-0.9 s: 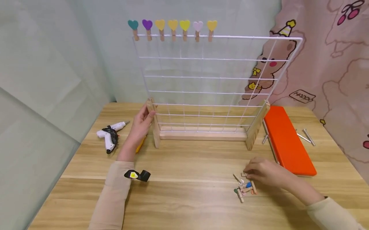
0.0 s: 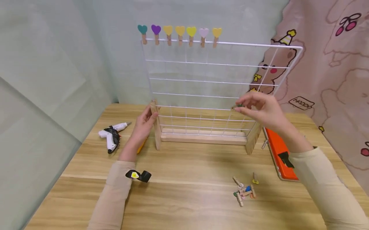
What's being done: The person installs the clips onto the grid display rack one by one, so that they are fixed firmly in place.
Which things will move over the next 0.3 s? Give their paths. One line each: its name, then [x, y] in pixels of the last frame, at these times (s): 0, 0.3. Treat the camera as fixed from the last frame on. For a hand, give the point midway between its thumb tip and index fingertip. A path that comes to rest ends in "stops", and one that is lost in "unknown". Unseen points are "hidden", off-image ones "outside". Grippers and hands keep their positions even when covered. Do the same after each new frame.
dark green heart clip: [237, 106] [236, 61]
right hand: [232, 109] [230, 59]

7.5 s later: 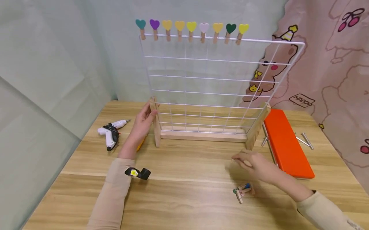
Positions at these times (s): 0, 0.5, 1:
pale lilac heart clip: [245, 162] [256, 83] [257, 36]
right hand: [229, 161] [248, 82] [255, 30]

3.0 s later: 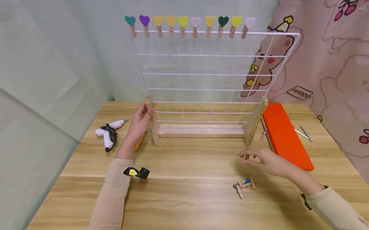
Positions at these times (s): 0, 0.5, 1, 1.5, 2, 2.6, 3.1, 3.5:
blue heart clip: [246, 181] [246, 182] [244, 181] [244, 148] [271, 44] [267, 21] [258, 28] [257, 27]
right hand: [235, 160] [238, 183] [238, 181] [239, 150] [264, 44] [268, 12] [259, 15] [257, 19]

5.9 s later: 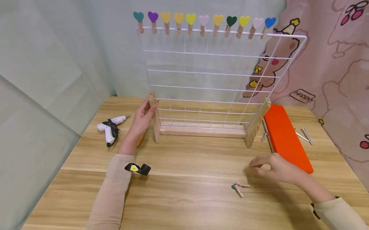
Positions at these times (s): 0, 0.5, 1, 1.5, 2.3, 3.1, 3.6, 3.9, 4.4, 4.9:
orange heart clip: [257, 169] [272, 97] [288, 26] [280, 29] stops
pink heart clip: [243, 185] [243, 185] [243, 185] [243, 185] [243, 185] [243, 185] [243, 185] [242, 183] [252, 146] [297, 57]
right hand: [247, 168] [265, 93] [289, 18] [280, 20] [276, 22] [230, 149] [235, 187] [233, 185] [244, 149] [291, 55]

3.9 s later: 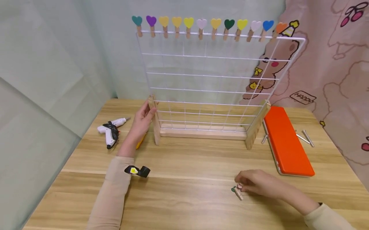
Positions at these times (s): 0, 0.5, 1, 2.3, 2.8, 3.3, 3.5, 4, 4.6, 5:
pink heart clip: [241, 186] [251, 149] [296, 59] [292, 30] stops
dark green heart clip: [238, 193] [238, 193] [238, 193] [238, 193] [238, 193] [238, 193] [236, 190] [237, 172] [286, 81] [322, 21]
right hand: [232, 187] [243, 151] [289, 57] [296, 23] [264, 99] [230, 184] [229, 193] [227, 173] [276, 81] [316, 16]

